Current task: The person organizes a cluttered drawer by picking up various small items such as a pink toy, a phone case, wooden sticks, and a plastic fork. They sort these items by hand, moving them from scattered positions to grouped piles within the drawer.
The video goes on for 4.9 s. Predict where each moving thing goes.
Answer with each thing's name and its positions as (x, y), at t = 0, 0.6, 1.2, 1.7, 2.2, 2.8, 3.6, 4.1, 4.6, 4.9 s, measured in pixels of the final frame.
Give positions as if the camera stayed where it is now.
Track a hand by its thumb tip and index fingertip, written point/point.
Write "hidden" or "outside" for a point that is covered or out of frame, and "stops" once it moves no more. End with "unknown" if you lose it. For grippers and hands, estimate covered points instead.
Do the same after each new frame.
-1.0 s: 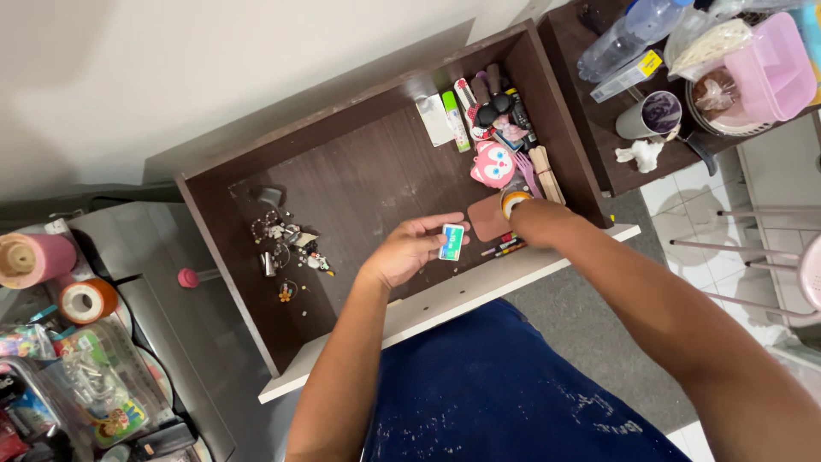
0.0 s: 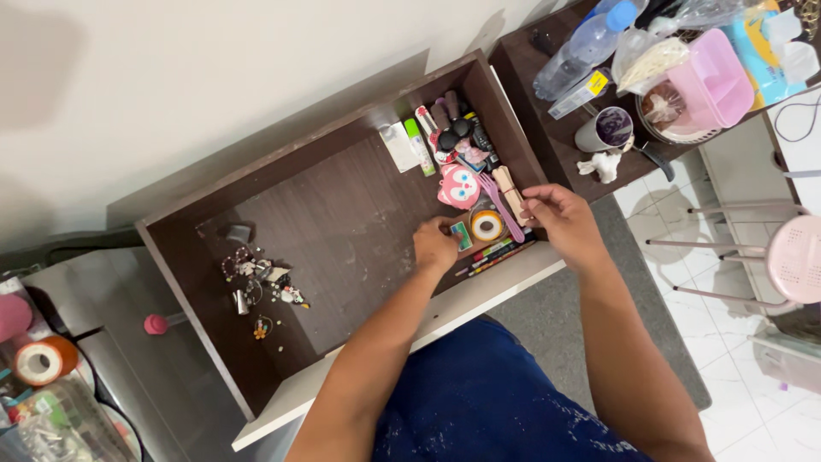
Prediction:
white paper scrap: (277, 273) (277, 273) (277, 273) (276, 267) (272, 266) (238, 273) outside hidden hidden hidden
silver metal clip: (240, 302) (240, 302) (248, 299) (255, 298) (257, 283) (234, 280) outside outside hidden hidden
left hand: (459, 235)/(454, 223) (429, 242)/(421, 233) (272, 312)/(243, 298) (276, 314)/(262, 311) (257, 291)/(249, 275) (240, 285)/(228, 269) outside outside outside outside
right hand: (532, 202)/(526, 195) (484, 205)/(479, 196) (279, 281)/(273, 261) (271, 268)/(270, 262) (274, 264)/(264, 261) (237, 283)/(229, 277) outside outside outside outside

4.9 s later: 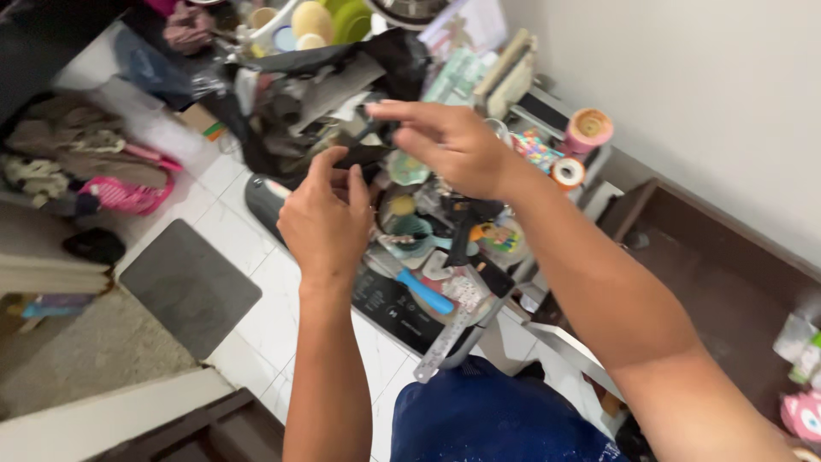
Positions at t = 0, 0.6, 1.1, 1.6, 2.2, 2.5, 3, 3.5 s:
silver metal clip: hidden hidden (628, 255) (628, 265) (648, 261) (635, 257) (637, 262) hidden
bunch of beaded trinkets: (598, 250) (598, 250) (578, 247) (582, 266) (596, 269) (589, 266) (586, 259) (581, 256)
left hand: (362, 168)/(352, 152) (635, 284)/(631, 273) (578, 264)/(577, 252) (595, 270)/(591, 263) (603, 256)/(610, 265) (607, 256)/(614, 263) (597, 263)/(593, 260) (564, 310)/(554, 305)
right hand: (402, 140)/(379, 113) (671, 247)/(669, 237) (615, 272)/(626, 249) (636, 276)/(633, 264) (656, 283)/(658, 266) (633, 262)/(634, 259) (646, 289)/(672, 254) (587, 274)/(631, 229)

